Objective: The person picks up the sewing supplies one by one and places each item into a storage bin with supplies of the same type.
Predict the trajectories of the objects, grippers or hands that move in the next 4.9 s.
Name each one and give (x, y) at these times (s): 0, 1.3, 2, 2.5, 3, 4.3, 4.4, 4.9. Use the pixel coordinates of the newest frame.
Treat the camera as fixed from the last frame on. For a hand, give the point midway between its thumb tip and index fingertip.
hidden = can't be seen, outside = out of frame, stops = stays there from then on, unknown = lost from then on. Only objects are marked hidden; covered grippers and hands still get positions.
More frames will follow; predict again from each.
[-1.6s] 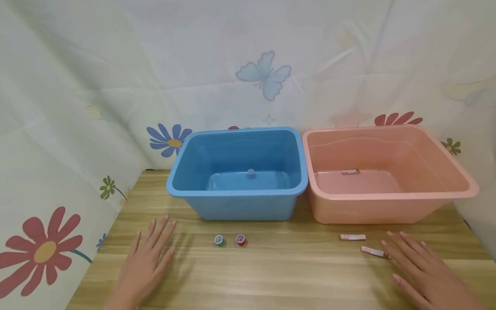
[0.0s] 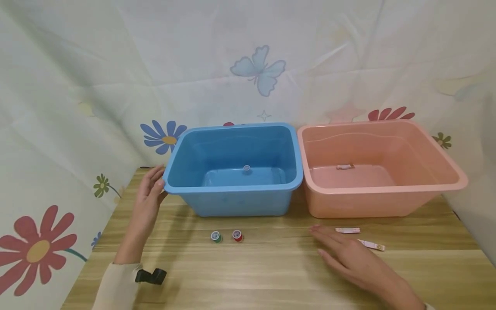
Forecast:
red thread spool: (237, 235) (237, 235) (237, 235) (237, 235) (237, 235) (243, 226) (244, 226) (248, 224)
right hand: (307, 238) (260, 239) (248, 234) (237, 231) (231, 234) (231, 227) (232, 226) (236, 223)

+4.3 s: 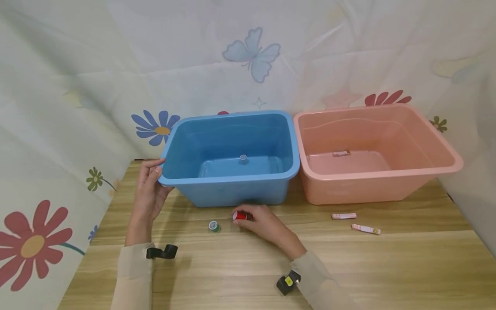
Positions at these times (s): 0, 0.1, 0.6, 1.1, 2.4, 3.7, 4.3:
red thread spool: (240, 215) (241, 215) (246, 213) (242, 217) (246, 207) (252, 188) (252, 168)
right hand: (229, 216) (229, 215) (234, 212) (231, 216) (234, 206) (241, 190) (242, 170)

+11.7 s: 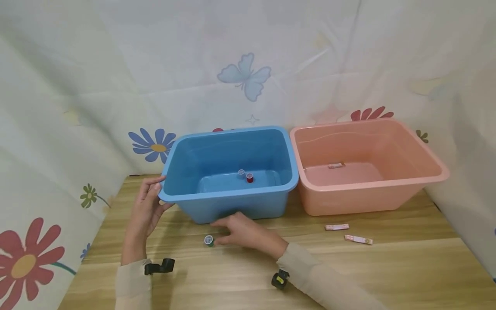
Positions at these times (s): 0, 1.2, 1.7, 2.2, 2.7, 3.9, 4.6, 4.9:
green thread spool: (209, 241) (209, 242) (209, 242) (216, 238) (221, 238) (232, 222) (235, 213) (236, 206)
right hand: (209, 232) (204, 243) (203, 243) (210, 240) (214, 238) (223, 224) (225, 216) (226, 209)

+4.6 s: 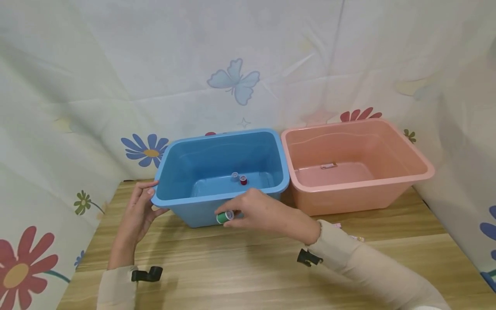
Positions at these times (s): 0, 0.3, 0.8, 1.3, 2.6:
green thread spool: (225, 217) (226, 210) (225, 201) (224, 185) (227, 143)
right hand: (217, 219) (218, 213) (217, 204) (217, 188) (219, 148)

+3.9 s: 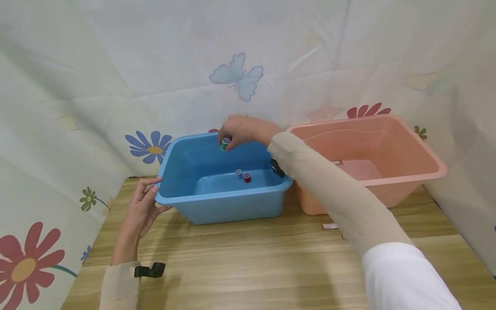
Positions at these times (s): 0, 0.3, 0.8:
green thread spool: (225, 144) (225, 145) (239, 180)

